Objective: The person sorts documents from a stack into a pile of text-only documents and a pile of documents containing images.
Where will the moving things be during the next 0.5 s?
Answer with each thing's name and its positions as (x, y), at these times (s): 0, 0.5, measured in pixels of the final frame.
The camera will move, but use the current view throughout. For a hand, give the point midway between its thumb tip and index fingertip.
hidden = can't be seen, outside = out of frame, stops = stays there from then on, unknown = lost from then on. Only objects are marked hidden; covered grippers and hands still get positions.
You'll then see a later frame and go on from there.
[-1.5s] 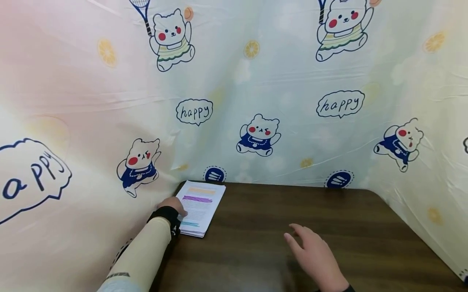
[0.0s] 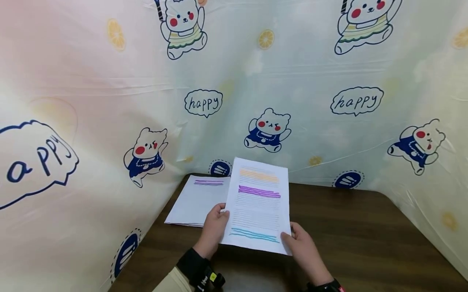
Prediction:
text sheet with orange, purple and teal highlights: (257, 206) (275, 202)
right hand: (282, 229) (302, 226)

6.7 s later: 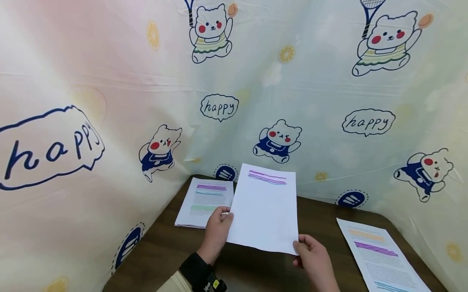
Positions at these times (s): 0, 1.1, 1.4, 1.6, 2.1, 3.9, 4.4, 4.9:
mostly blank sheet with purple highlight at top: (265, 208) (304, 223) (303, 224) (303, 224) (303, 224) hidden hidden (376, 251)
right hand: (293, 242) (335, 255) stops

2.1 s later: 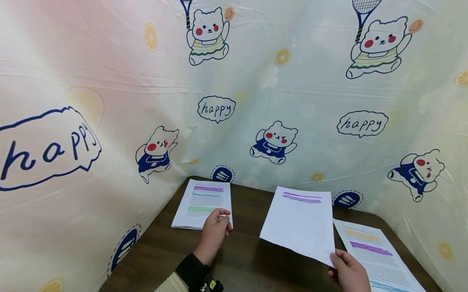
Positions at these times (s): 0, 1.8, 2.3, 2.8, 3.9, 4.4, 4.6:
mostly blank sheet with purple highlight at top: (299, 224) hidden hidden (370, 248) stops
left hand: (228, 217) (226, 216) (225, 218) (224, 217) (184, 207) (179, 206) (185, 204)

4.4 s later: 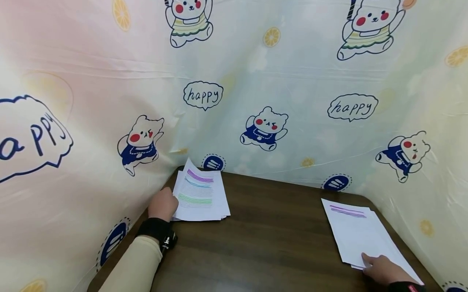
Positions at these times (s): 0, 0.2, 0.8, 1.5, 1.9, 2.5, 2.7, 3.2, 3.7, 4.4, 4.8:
text sheet with purple, blue and green highlights: (197, 193) (201, 191) (246, 195) (263, 205) (264, 203) (262, 197) (262, 197) (260, 200) (258, 198) (267, 202) (276, 206)
left hand: (169, 199) (174, 197) (215, 207) (224, 209) (227, 211) (230, 214) (228, 214) (226, 212) stops

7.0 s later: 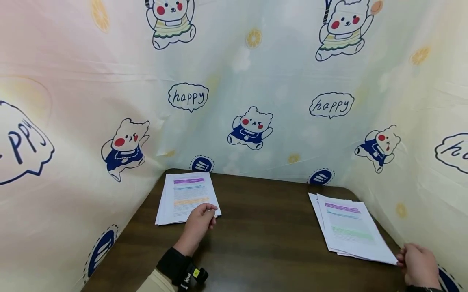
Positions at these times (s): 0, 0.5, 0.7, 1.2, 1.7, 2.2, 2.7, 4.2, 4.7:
text sheet with purple, blue and orange highlights: (190, 197) (190, 197) (190, 197) (188, 200) (182, 195) (213, 177) (258, 189) (268, 201) (268, 202)
left hand: (212, 211) (180, 206) (175, 208) (161, 210) (155, 201) (189, 199) (228, 216) (235, 224) (235, 224)

